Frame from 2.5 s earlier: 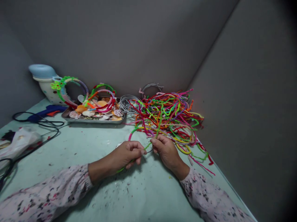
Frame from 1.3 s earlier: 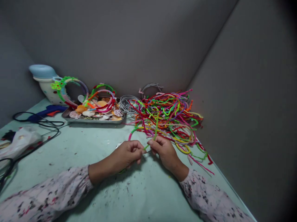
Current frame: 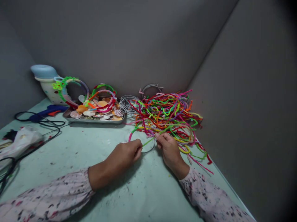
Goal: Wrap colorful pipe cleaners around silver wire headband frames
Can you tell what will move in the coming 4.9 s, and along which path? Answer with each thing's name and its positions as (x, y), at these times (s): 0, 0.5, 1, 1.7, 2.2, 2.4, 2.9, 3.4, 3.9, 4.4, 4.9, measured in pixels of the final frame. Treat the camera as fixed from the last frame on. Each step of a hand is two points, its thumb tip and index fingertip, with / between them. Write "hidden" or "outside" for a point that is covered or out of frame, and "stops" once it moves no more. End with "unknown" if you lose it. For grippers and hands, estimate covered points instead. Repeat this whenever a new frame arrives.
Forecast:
light green pipe cleaner: (148, 142) (151, 142) (153, 142) (144, 156) (139, 158) (136, 158) (139, 151) (134, 156) (140, 152) (130, 157) (138, 150)
left hand: (141, 150)/(140, 153) (144, 144)/(145, 152) (145, 152)/(147, 159) (149, 152)/(147, 157) (148, 151)/(145, 156) (146, 150)/(145, 155) (144, 149)/(142, 153) (145, 150)/(144, 154) (143, 152)/(142, 155) (144, 150)/(145, 155) (144, 150)/(142, 154)
right hand: (157, 134)/(159, 142) (158, 133)/(160, 141) (162, 131)/(163, 138) (148, 143)/(151, 148) (150, 141)/(147, 142) (151, 141)/(148, 141) (152, 138)/(155, 147) (149, 145)/(146, 140) (147, 142)/(151, 150) (157, 138)/(152, 135) (154, 135)/(158, 143)

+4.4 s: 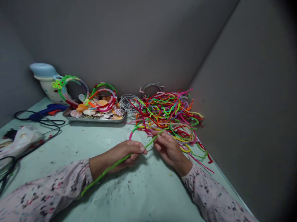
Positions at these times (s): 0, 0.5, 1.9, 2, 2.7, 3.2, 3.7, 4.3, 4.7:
light green pipe cleaner: (131, 155) (139, 149) (140, 151) (137, 154) (140, 152) (130, 157) (139, 152) (133, 161) (129, 159)
right hand: (158, 136)/(153, 134) (155, 134)/(159, 142) (152, 139)/(155, 145) (152, 140)/(152, 142) (149, 140)/(154, 149) (161, 133)/(157, 131) (159, 130)/(163, 141) (164, 130)/(160, 129) (167, 127)/(165, 132)

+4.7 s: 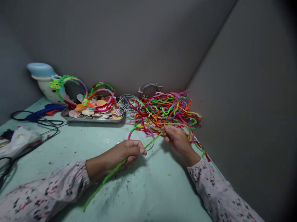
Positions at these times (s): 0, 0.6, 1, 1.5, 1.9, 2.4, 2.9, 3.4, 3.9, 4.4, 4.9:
light green pipe cleaner: (127, 159) (140, 156) (127, 159) (136, 155) (130, 162) (129, 157) (140, 154) (128, 157) (128, 160) (128, 159) (134, 158)
right hand: (165, 127)/(163, 132) (161, 128)/(163, 134) (166, 131)/(160, 128) (162, 129)/(164, 134) (164, 129)/(162, 128) (166, 126)/(167, 134) (167, 124)/(170, 130) (169, 125)/(165, 123) (169, 126)/(165, 125) (168, 127)/(165, 125) (168, 124)/(169, 131)

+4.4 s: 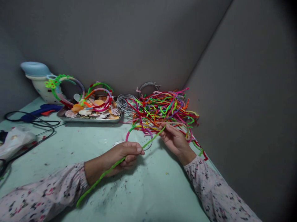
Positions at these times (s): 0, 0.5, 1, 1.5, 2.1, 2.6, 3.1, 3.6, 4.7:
light green pipe cleaner: (126, 158) (132, 157) (128, 158) (130, 161) (136, 157) (134, 151) (142, 150) (147, 145) (154, 138)
left hand: (142, 151)/(142, 154) (143, 148)/(141, 153) (142, 144)/(141, 149) (145, 151)/(144, 155) (143, 152)/(141, 157) (142, 145)/(140, 150) (146, 149)/(144, 154) (145, 150)/(143, 156) (143, 148)/(144, 153)
right hand: (166, 126)/(163, 124) (166, 123)/(166, 129) (168, 122)/(161, 124) (164, 127)/(161, 126) (163, 125)/(165, 133) (157, 131)/(152, 131) (154, 131)/(155, 140) (160, 127)/(161, 134) (155, 132)/(150, 134)

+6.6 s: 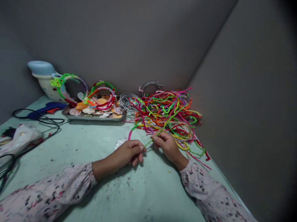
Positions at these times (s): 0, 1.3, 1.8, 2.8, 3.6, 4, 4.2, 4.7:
light green pipe cleaner: (164, 128) (168, 128) (170, 125) (168, 131) (171, 133) (176, 133) (170, 125) (169, 130)
left hand: (146, 147)/(145, 152) (145, 146)/(143, 150) (146, 146)/(145, 153) (147, 150)/(146, 156) (148, 151)/(146, 158) (149, 151)/(146, 158) (147, 146)/(146, 152) (142, 142)/(143, 149)
right hand: (153, 136)/(152, 140) (155, 137)/(152, 137) (154, 137)/(152, 138) (182, 118)/(177, 120) (196, 112)/(194, 115) (208, 110)/(205, 115) (185, 115)/(179, 117) (152, 135)/(150, 137)

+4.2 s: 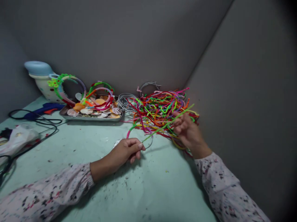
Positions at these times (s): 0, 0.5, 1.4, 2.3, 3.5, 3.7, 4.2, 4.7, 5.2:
light green pipe cleaner: (168, 125) (167, 130) (161, 128) (210, 150) (205, 146) (195, 143) (158, 129) (213, 146) (193, 160)
partly wrapped multicolor wire headband: (137, 126) (137, 126) (137, 126) (140, 124) (153, 112) (150, 119) (158, 119) (143, 114) (144, 127)
dark red pipe cleaner: hidden hidden hidden hidden (119, 138) (119, 138) (122, 133) (115, 126) (115, 126)
left hand: (145, 146)/(144, 152) (140, 141)/(141, 148) (143, 147)/(139, 152) (145, 137)/(145, 137) (141, 152)/(146, 152) (140, 148)/(144, 150) (141, 156)/(147, 157) (136, 143)/(138, 143) (141, 149)/(142, 149)
right hand: (182, 115)/(176, 117) (150, 134)/(148, 137) (149, 139)/(147, 136) (162, 131)/(162, 132) (158, 134)/(152, 135) (158, 134)/(153, 133) (133, 121)/(132, 126) (157, 132)/(153, 133) (149, 142)/(147, 144)

